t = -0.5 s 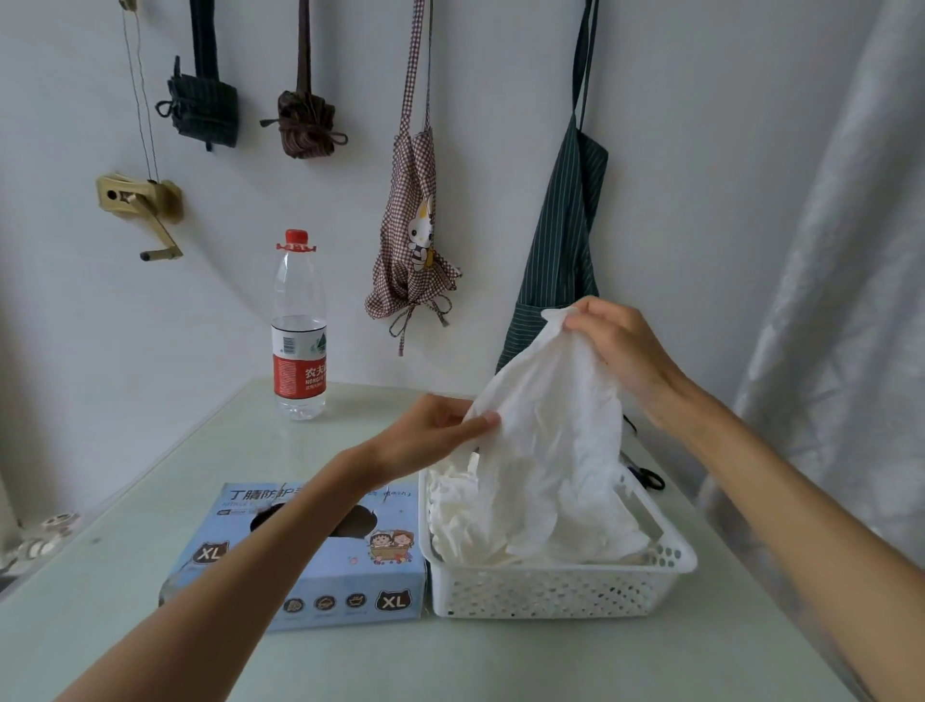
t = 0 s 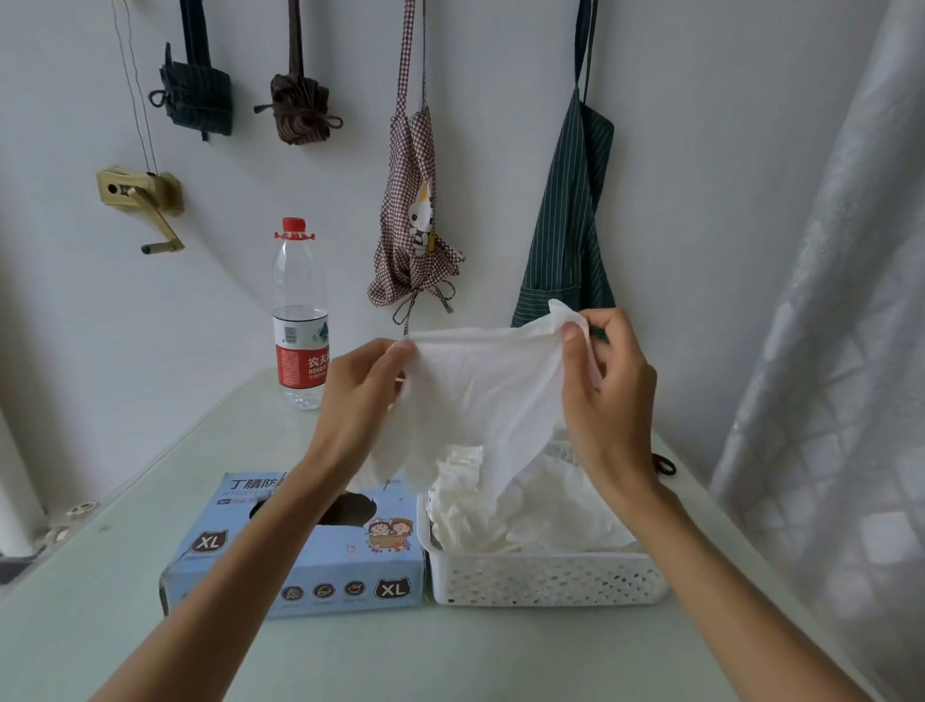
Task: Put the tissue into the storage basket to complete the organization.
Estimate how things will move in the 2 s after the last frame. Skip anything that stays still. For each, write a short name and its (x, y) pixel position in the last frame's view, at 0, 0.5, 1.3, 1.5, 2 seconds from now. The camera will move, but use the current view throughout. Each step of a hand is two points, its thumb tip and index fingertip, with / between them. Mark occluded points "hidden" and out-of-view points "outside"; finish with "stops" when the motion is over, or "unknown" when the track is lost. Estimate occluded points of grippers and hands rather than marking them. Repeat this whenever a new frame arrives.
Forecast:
white tissue sheet: (474, 398) (535, 485) stops
left hand: (405, 339)/(422, 368) (509, 431)/(475, 445) (525, 534)/(508, 462) (524, 535)/(505, 456) (524, 536)/(490, 445)
right hand: (572, 324)/(566, 339) (607, 449)/(611, 454) (560, 511)/(571, 471) (562, 510)/(574, 465) (560, 519)/(588, 459)

